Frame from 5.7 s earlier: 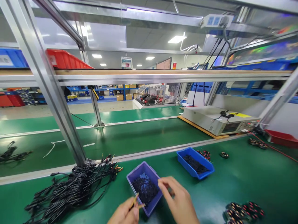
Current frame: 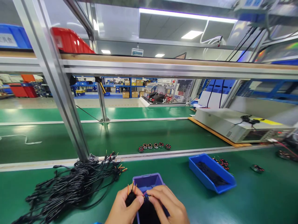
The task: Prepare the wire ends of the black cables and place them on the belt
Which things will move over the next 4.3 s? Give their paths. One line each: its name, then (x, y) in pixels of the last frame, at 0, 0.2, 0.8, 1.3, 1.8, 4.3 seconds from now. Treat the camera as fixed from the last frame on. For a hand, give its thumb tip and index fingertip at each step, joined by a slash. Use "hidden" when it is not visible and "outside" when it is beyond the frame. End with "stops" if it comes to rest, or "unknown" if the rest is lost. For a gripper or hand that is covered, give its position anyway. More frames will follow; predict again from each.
right hand: (152, 194)/(146, 193) (154, 192)/(149, 193) (155, 193)/(150, 198) (153, 200)/(141, 201) (151, 192)/(146, 190) (128, 169)/(130, 167)

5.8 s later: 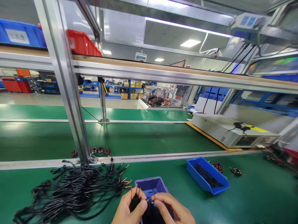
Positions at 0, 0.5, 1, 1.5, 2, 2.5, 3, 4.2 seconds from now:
left hand: (146, 197)/(143, 204) (147, 200)/(144, 205) (150, 212)/(146, 204) (147, 198)/(146, 206) (149, 196)/(145, 205) (149, 197)/(144, 205) (150, 199)/(145, 207) (150, 197)/(144, 205)

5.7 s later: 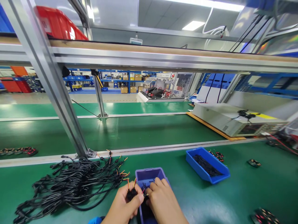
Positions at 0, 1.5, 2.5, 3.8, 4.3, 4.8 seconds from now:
bunch of black cables with red and yellow wire ends: (132, 195) (134, 196) (138, 203) (134, 200) stops
right hand: (148, 193)/(148, 197) (149, 192)/(142, 187) (153, 189)/(146, 195) (155, 189)/(146, 186) (152, 189)/(145, 193) (152, 189)/(143, 192)

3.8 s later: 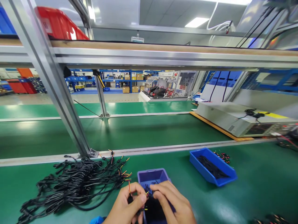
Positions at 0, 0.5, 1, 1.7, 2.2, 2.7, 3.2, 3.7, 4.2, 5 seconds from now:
bunch of black cables with red and yellow wire ends: (136, 202) (136, 202) (136, 203) (136, 202) (136, 204) (137, 206) (138, 205) (139, 206) (142, 206) (144, 207)
left hand: (148, 191)/(144, 200) (148, 195)/(146, 203) (148, 195)/(145, 203) (148, 196)/(145, 203) (149, 195)/(144, 204) (150, 199)/(144, 208) (148, 197)/(144, 202) (143, 197)/(140, 196) (142, 190)/(142, 197) (145, 191)/(143, 201)
right hand: (157, 191)/(148, 187) (154, 191)/(146, 195) (154, 191)/(145, 194) (153, 192)/(143, 195) (160, 187)/(154, 175) (153, 192)/(149, 190) (153, 194)/(148, 187) (145, 201)/(141, 200) (152, 197)/(150, 206) (157, 183)/(154, 185)

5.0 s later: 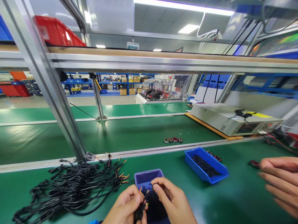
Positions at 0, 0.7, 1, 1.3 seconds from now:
left hand: (141, 191)/(139, 201) (145, 201)/(141, 207) (145, 204)/(141, 208) (144, 205)/(141, 207)
right hand: (153, 183)/(150, 185) (151, 191)/(147, 191) stops

